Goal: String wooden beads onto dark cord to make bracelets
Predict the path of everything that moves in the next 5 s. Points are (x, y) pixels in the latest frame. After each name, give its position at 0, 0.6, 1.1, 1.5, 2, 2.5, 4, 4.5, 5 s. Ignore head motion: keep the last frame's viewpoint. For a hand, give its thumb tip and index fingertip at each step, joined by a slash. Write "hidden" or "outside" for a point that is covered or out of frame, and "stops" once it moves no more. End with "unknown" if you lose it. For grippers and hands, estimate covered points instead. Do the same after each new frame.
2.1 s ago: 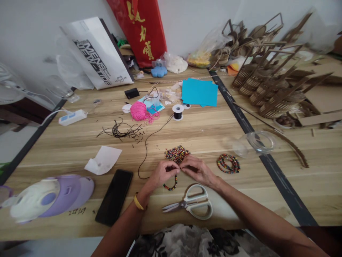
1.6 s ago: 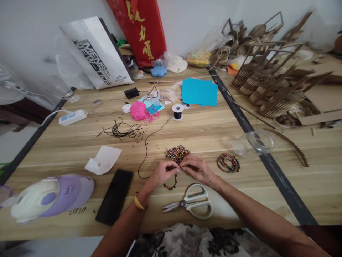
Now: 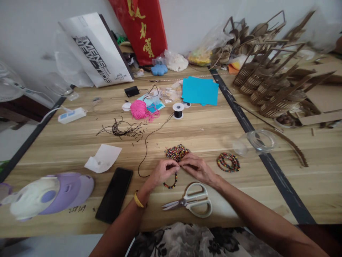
right hand: (183, 167)/(178, 166) (182, 168)/(178, 167) (183, 168)/(179, 168) (182, 169)/(180, 169) (182, 170)/(179, 169) (182, 170)/(180, 171) stops

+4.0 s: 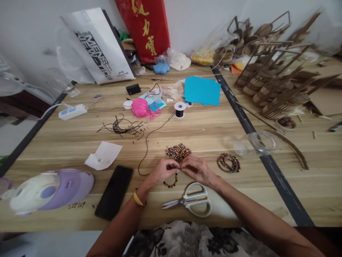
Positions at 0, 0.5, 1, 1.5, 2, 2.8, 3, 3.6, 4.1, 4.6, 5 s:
left hand: (179, 171)/(180, 171) (181, 172)/(179, 169) (181, 173)/(180, 169) (181, 173)/(181, 172) (178, 171)/(177, 171) (158, 164)/(161, 164) (150, 171)/(152, 171) (151, 172)/(153, 175) (172, 168)/(174, 172) stops
right hand: (182, 170)/(181, 170) (181, 173)/(180, 172) (182, 173)/(181, 172) (181, 172)/(180, 172) (177, 174)/(178, 170) (176, 174)/(176, 175) (177, 174)/(176, 175) (179, 172)/(178, 172) (175, 172)/(177, 170) (174, 170)/(176, 169) (176, 169)/(177, 172)

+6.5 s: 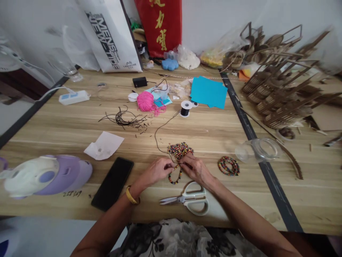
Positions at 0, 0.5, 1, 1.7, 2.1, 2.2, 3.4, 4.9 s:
dark cord strung with wooden beads: (174, 182) (174, 181) (174, 183) (174, 182) (174, 181) (174, 180) (175, 174) (174, 174)
left hand: (172, 169)/(174, 171) (174, 167)/(179, 167) (173, 168)/(177, 169) (173, 171)/(176, 171) (173, 171)/(174, 171) (172, 171)/(173, 171) (170, 163)/(173, 162) (166, 164)/(168, 165)

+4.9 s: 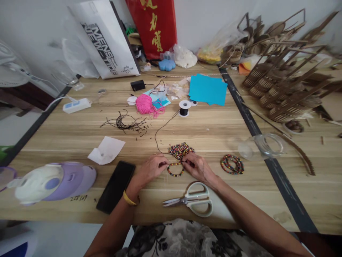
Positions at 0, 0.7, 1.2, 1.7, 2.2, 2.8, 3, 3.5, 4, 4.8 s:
left hand: (167, 165)/(170, 167) (168, 166)/(168, 168) (168, 168)/(167, 169) (167, 166)/(167, 168) (169, 169)/(171, 171) (168, 169)/(171, 171) (169, 171)/(171, 173) (169, 171)/(171, 173) (171, 172)/(172, 174) (174, 173)/(173, 175)

